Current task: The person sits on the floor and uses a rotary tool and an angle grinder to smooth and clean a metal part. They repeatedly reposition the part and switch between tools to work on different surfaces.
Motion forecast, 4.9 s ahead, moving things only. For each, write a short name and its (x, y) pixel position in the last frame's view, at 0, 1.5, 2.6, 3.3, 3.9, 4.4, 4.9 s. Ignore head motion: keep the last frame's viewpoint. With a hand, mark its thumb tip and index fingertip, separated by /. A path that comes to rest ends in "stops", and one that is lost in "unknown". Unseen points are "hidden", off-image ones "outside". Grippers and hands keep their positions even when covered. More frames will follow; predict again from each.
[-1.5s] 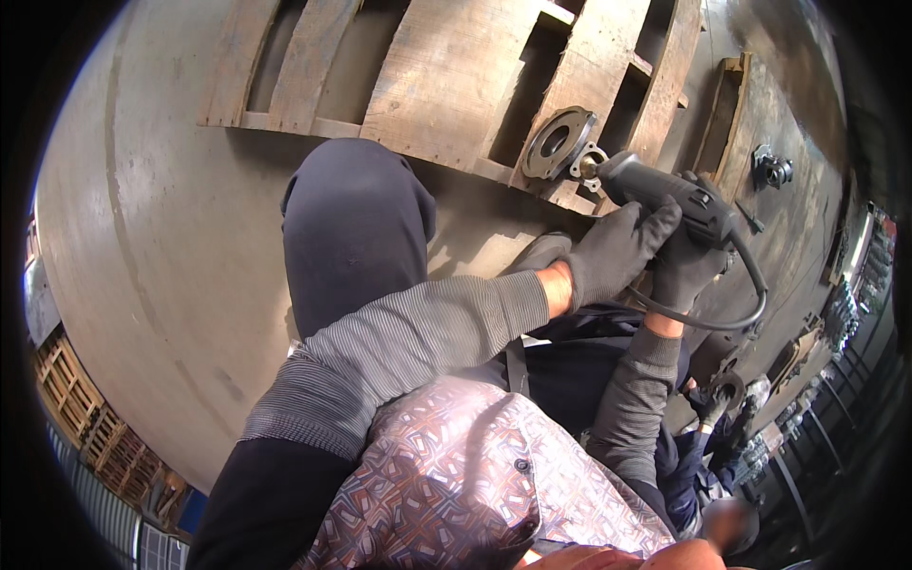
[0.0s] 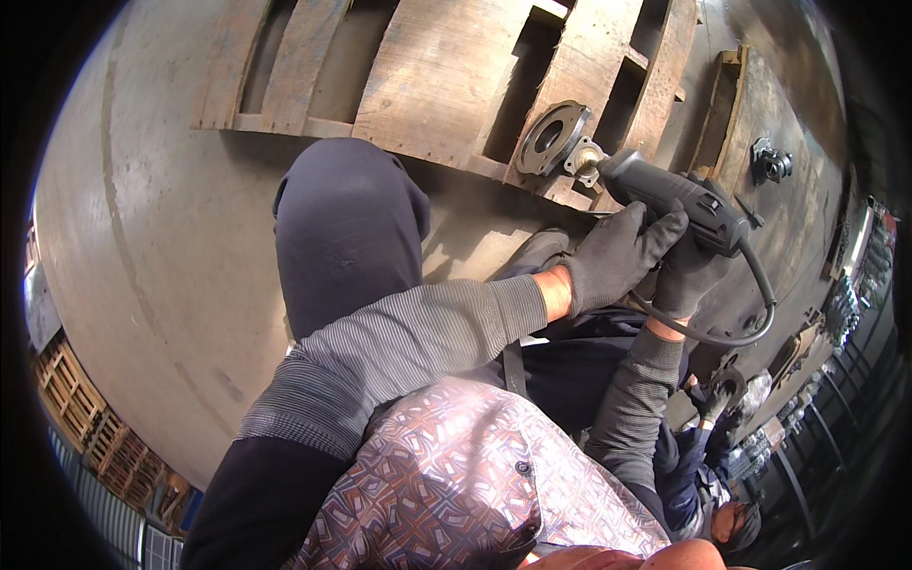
dark gray straight rotary grinder: (670, 198) (665, 195) (666, 194) (678, 202) (686, 204) (725, 246) (735, 279)
left hand: (653, 228)/(665, 229) (680, 232)/(647, 232) (669, 232)/(655, 225) (693, 224)/(671, 230) (683, 244)/(676, 231) (722, 250)/(723, 265) (735, 354)/(726, 307)
right hand: (673, 200)/(707, 180) (672, 196)/(704, 176) (673, 195)/(702, 177) (683, 198)/(713, 182) (683, 203)/(719, 184) (713, 277)/(766, 255) (688, 302)/(747, 296)

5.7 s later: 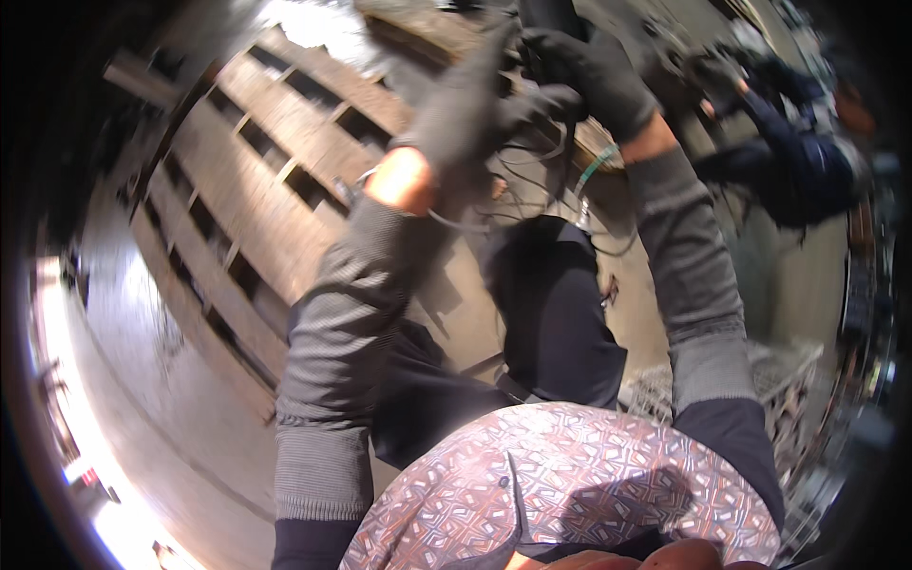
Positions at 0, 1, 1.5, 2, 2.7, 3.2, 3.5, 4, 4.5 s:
dark gray straight rotary grinder: (550, 28) (611, 265) (569, 232) (555, 219) (557, 215) (548, 186) (548, 186) hidden hidden
angle grinder with red wheel: (534, 65) (534, 65) (534, 65) (534, 65) (534, 65) (537, 71) (530, 67) outside (428, 47)
left hand: (552, 100)/(519, 34) (354, 197)/(350, 178) (365, 158)/(368, 142) (386, 145)/(391, 131) (403, 175)/(402, 161) (410, 191)/(406, 166) (406, 178)/(401, 166) (517, 28)/(477, 4) (435, 69)/(423, 58)
right hand: (540, 40)/(523, 35) (561, 304)/(574, 297) (518, 265)/(537, 254) (514, 259)/(537, 248) (535, 257)/(556, 257) (519, 95)/(540, 101) (520, 74)/(524, 79) (492, 83)/(511, 51) (427, 153)/(399, 89)

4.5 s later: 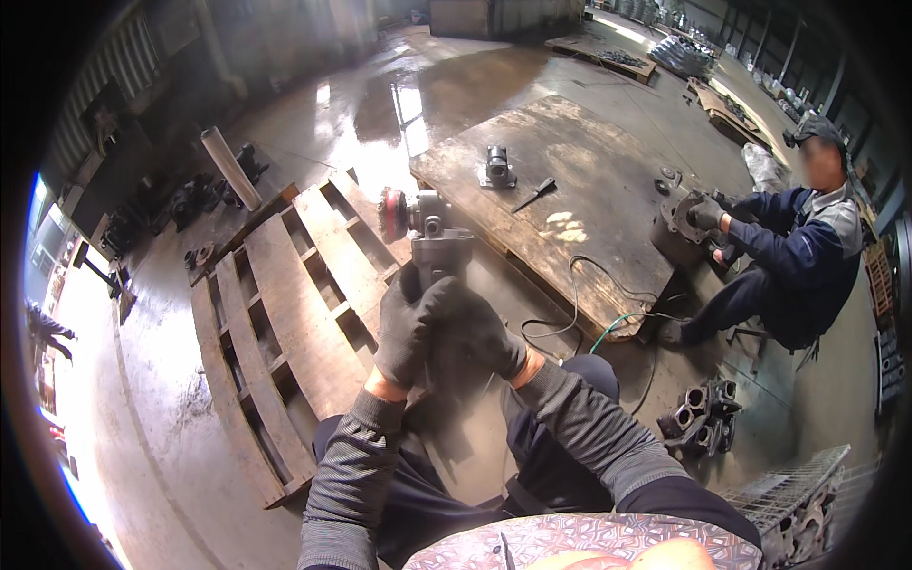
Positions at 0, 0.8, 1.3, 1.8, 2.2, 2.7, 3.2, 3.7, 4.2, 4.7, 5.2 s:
angle grinder with red wheel: (440, 264) (475, 282) (455, 358) (443, 361) (444, 357) (448, 357) (442, 360) (441, 353) (432, 351) (435, 353) (448, 355)
left hand: (446, 276)/(444, 261) (497, 348)/(488, 331) (413, 368)/(395, 362) (414, 376)/(403, 369) (412, 376)/(405, 372) (285, 326)/(294, 328) (410, 409)/(402, 408) (421, 374)/(409, 371) (419, 372)/(413, 378) (421, 373)/(415, 376) (415, 371)/(416, 363)
right hand: (439, 333)/(426, 283) (479, 295)/(474, 292) (452, 362)/(463, 346) (441, 368)/(462, 349) (440, 364)/(462, 346) (441, 359)/(457, 347) (437, 367)/(454, 348) (435, 362)/(453, 339) (427, 359)/(446, 337) (434, 361)/(452, 342) (448, 361)/(461, 343)

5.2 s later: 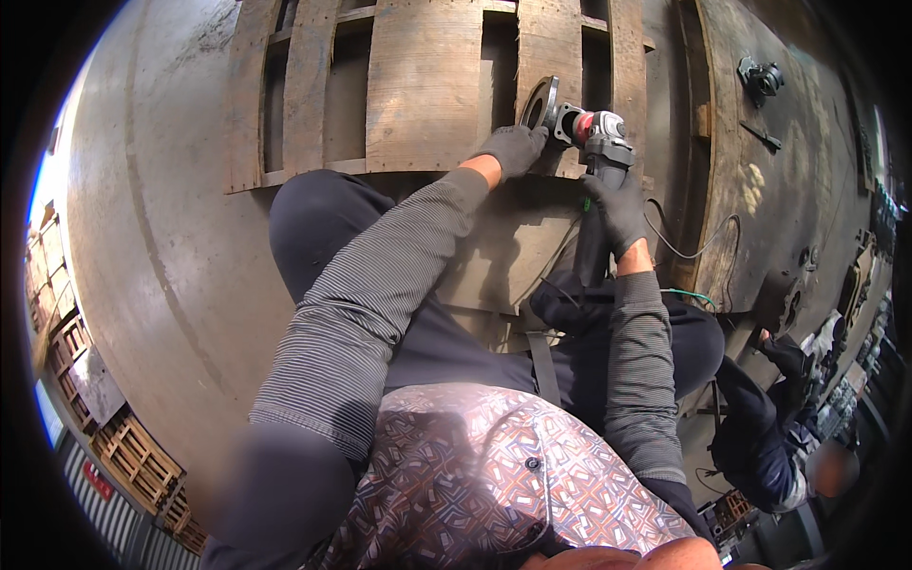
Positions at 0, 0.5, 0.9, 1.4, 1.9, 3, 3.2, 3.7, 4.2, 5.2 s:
angle grinder with red wheel: (603, 184) (605, 195) (590, 181) (597, 181) (601, 179) (586, 187) (587, 195) (587, 192) (584, 192) (598, 212)
left hand: (534, 143)/(539, 134) (545, 133)/(527, 144) (549, 149)/(537, 134) (552, 145)/(540, 134) (542, 144)/(538, 141) (547, 141)/(531, 136) (533, 119)/(514, 150) (531, 111)/(515, 149) (538, 114)/(519, 148) (524, 135)/(536, 123)
right hand: (586, 179)/(607, 170) (585, 190)/(611, 186) (573, 177)/(602, 167) (576, 177)/(602, 172) (583, 177)/(604, 168) (567, 184)/(596, 173) (567, 189)/(599, 176) (567, 196)/(599, 180) (564, 197)/(595, 183) (577, 211)/(603, 201)

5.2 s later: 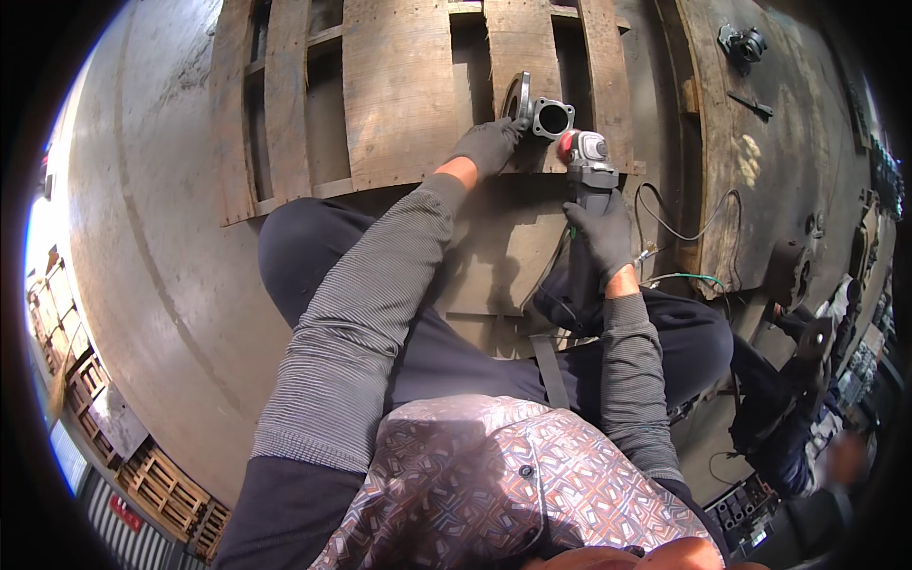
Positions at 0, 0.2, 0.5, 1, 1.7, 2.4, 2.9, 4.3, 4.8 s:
angle grinder with red wheel: (590, 204) (595, 194) (585, 178) (591, 170) (601, 189) (604, 182) (593, 174) (619, 195) (734, 182)
left hand: (506, 135)/(517, 120) (508, 135)/(523, 122) (514, 137)/(523, 130) (519, 138)/(526, 125) (507, 134)/(515, 122) (511, 134)/(519, 125) (516, 133)/(525, 123) (524, 144)/(514, 123) (534, 113)/(513, 108)
right hand: (567, 206)/(594, 192) (571, 194)/(601, 179) (562, 181)/(591, 168) (568, 167)/(592, 159) (590, 178)/(591, 176) (585, 173)/(600, 165) (568, 177)/(600, 165) (594, 191)/(622, 182) (748, 160)/(726, 147)

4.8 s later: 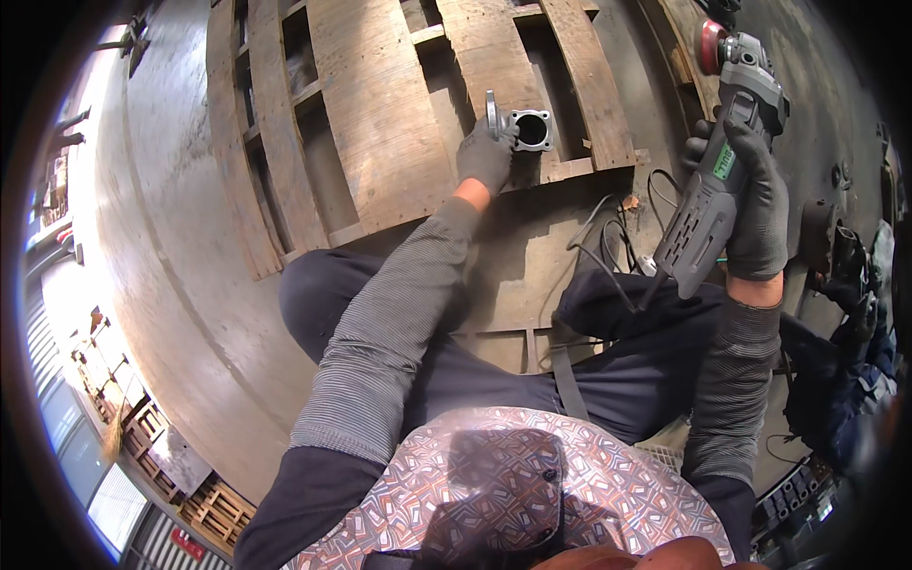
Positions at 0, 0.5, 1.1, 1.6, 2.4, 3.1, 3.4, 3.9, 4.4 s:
flanged cast metal pipe fitting: (519, 128) (523, 157) (518, 128) (519, 124) (516, 137) stops
angle grinder with red wheel: (727, 160) (713, 172) (702, 166) (687, 161) (629, 182) (581, 178) (589, 171) (577, 171) (571, 164)
left hand: (517, 126)/(498, 125) (488, 113)/(507, 131) (542, 172)/(512, 146) (538, 148)/(507, 141) (498, 119)/(503, 140) (478, 137)/(501, 146) stops
right hand: (734, 131)/(711, 120) (722, 134)/(696, 133) (707, 139)/(687, 131) (687, 132)/(673, 128) (610, 174)/(615, 164) (558, 183)/(583, 164) (563, 170)/(592, 152) (558, 172)/(575, 156) (546, 172)/(565, 151)

